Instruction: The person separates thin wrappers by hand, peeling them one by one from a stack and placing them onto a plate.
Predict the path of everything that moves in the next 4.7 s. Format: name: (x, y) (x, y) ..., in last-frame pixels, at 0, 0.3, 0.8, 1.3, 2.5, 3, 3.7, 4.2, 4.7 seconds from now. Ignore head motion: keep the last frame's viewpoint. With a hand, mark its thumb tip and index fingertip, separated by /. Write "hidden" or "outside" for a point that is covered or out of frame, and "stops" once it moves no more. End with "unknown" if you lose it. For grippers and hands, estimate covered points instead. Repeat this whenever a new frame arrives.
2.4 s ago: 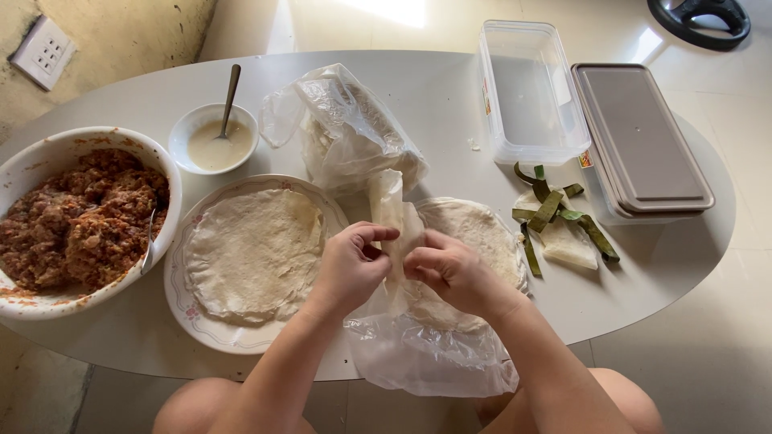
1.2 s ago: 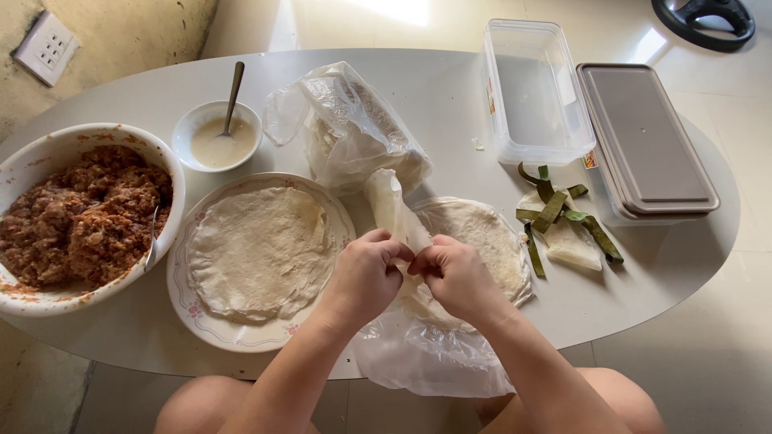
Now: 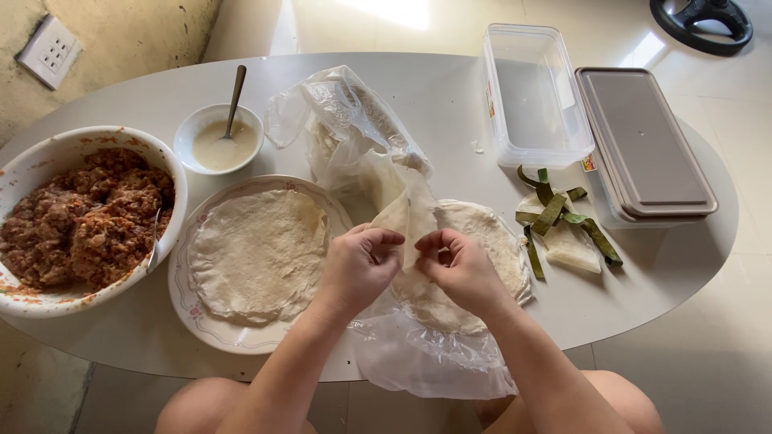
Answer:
thin round wrapper: (402, 211) (401, 211) (401, 210) (418, 231) (408, 245) (404, 252) (412, 263) (417, 265) (394, 234)
left hand: (396, 256)/(402, 242) (403, 263)/(406, 231) (415, 251)/(408, 225) (391, 255)/(391, 226) (386, 224)/(396, 224) (381, 227)/(391, 217) (378, 233)/(383, 228) (393, 229)/(399, 224) (363, 226)/(360, 206)
right hand: (427, 257)/(420, 249) (415, 264)/(418, 236) (421, 246)/(417, 239) (455, 219)/(447, 221) (428, 224)/(427, 236) (424, 235)/(430, 207) (437, 222)/(427, 221) (431, 226)/(430, 237) (479, 199)/(474, 210)

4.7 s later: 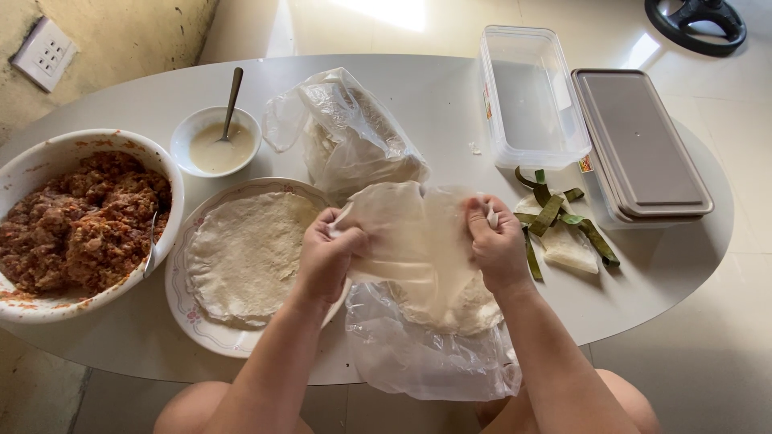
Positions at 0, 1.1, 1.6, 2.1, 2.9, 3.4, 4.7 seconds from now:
thin round wrapper: (392, 235) (390, 234) (391, 252) (380, 261) (304, 249) (260, 259) (260, 259)
thin round wrapper: (452, 241) (534, 219) (410, 225) hidden hidden hidden hidden
stack of thin wrappers: (461, 287) (461, 287) (461, 287) (461, 287) (461, 287) (434, 250) (465, 219)
left hand: (361, 227)/(358, 207) (363, 245)/(358, 225) (328, 216)/(369, 228) (346, 234)/(349, 240) (273, 259)/(245, 226) (393, 266)/(383, 243) (417, 258)/(412, 235)
right hand: (476, 200)/(471, 210) (572, 195)/(564, 202) (432, 210)/(441, 207) (413, 248)/(448, 229) (333, 240)/(343, 214) (437, 295)/(446, 231) (431, 280)/(433, 255)

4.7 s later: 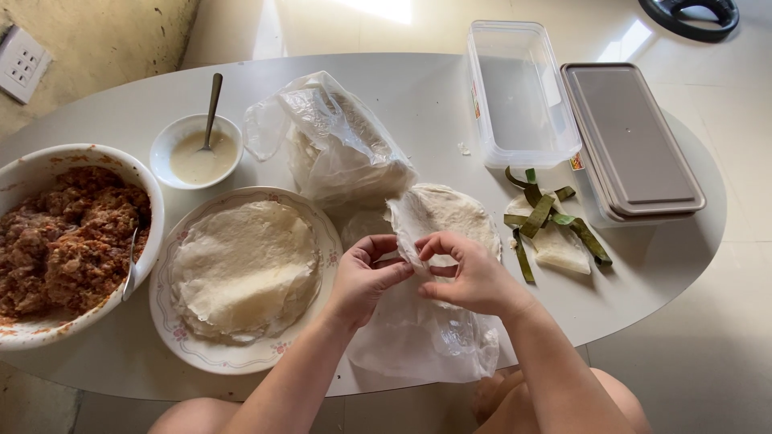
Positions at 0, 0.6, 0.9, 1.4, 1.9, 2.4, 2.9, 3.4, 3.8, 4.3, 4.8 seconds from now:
stack of thin wrappers: (446, 235) (444, 237) (444, 237) (445, 238) (445, 238) (445, 234) (442, 235) (446, 241) (426, 259) (414, 249) (421, 256)
left hand: (406, 265)/(401, 240) (398, 252)/(402, 251) (404, 256)/(410, 253) (408, 261)/(406, 259) (407, 261)/(393, 274) (418, 272)/(407, 243) (398, 252)/(402, 242) (401, 252)/(407, 242) (396, 251)/(386, 223) (390, 237)/(394, 224) (410, 255)/(413, 242)
right hand: (420, 288)/(421, 261) (424, 265)/(420, 264) (429, 254)/(428, 261) (420, 253)/(421, 255) (427, 260)/(426, 257) (418, 264)/(426, 246) (433, 270)/(433, 264) (421, 258)/(412, 251) (442, 235)/(437, 249) (462, 217)/(453, 222) (434, 241)/(430, 236)

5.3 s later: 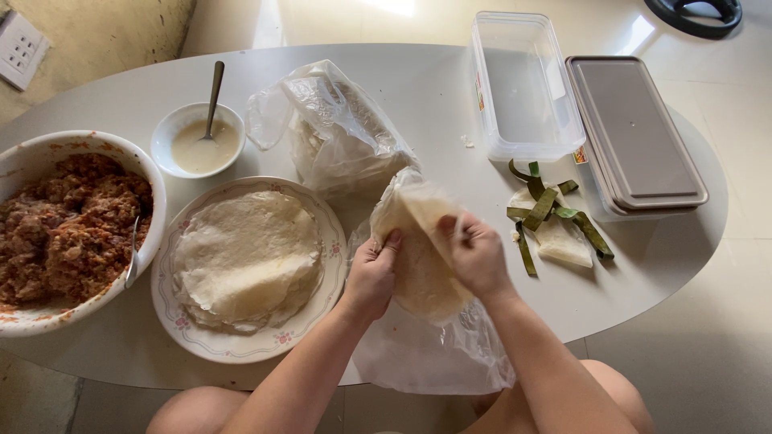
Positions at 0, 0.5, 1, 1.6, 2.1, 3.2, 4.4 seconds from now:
stack of thin wrappers: (416, 251) (422, 239) (447, 219) (467, 289) (461, 243) (473, 209) (473, 209)
thin bunch of wrappers: (437, 223) (477, 228) (523, 221) (469, 194) (439, 236) (445, 236) (426, 228)
left hand: (398, 234)/(413, 230) (362, 233)/(369, 232) (338, 225)/(342, 228) (386, 267)/(388, 260) (380, 244)/(356, 222) (398, 262)/(390, 247) (406, 245)/(415, 247)
right hand: (443, 227)/(443, 240) (509, 211)/(502, 210) (588, 210)/(578, 212) (523, 203)/(510, 198) (453, 299)/(435, 292) (473, 213)/(482, 203) (423, 259)/(419, 251)

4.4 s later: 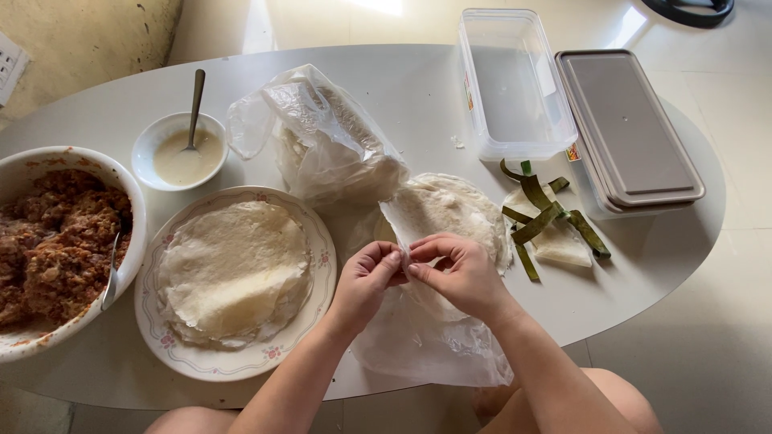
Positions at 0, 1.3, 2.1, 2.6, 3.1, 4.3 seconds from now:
thin bunch of wrappers: (416, 235) (415, 242) (417, 255) (417, 257) (418, 261) (415, 273)
left hand: (396, 254)/(406, 255) (393, 259)/(390, 241) (398, 257)/(399, 243) (387, 252)/(385, 249) (383, 252)/(373, 263) (404, 262)/(412, 249)
right hand: (414, 268)/(410, 260) (425, 248)/(423, 253) (406, 259)/(402, 252) (404, 249)/(408, 256) (418, 250)/(415, 245) (413, 244)/(412, 239)

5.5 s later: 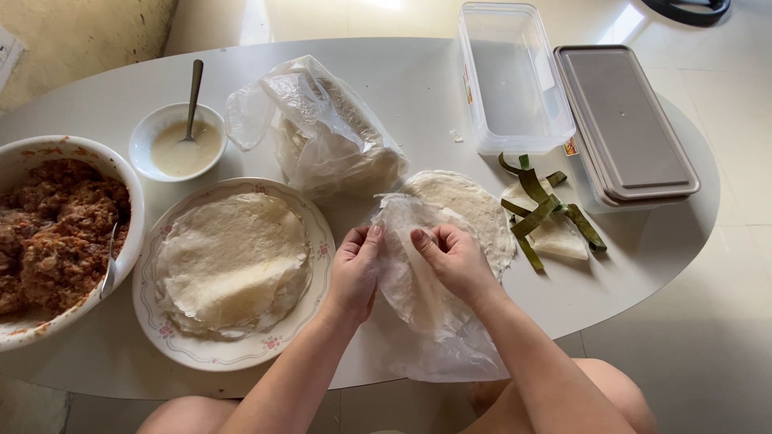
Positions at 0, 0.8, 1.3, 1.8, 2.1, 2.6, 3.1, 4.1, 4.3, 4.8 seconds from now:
thin bunch of wrappers: (420, 263) (410, 235) (407, 236) (404, 227) (409, 228) (417, 228) (418, 218) (402, 211) (403, 207) (400, 204)
left hand: (371, 229)/(384, 231) (393, 250)/(393, 243) (401, 267)/(396, 220) (404, 272)/(410, 246) (385, 262)/(398, 252) (387, 264)/(401, 253) (387, 263)/(403, 236) (403, 273)/(413, 233) (391, 265)/(404, 224) (414, 271)/(396, 218)
right hand: (417, 235)/(425, 254) (402, 261)/(401, 262) (412, 265)/(419, 263) (420, 279)/(419, 247) (440, 260)/(433, 254) (439, 250)/(438, 238) (434, 251)/(440, 248) (414, 254)/(421, 242) (430, 247)/(427, 236) (413, 263)/(424, 247)

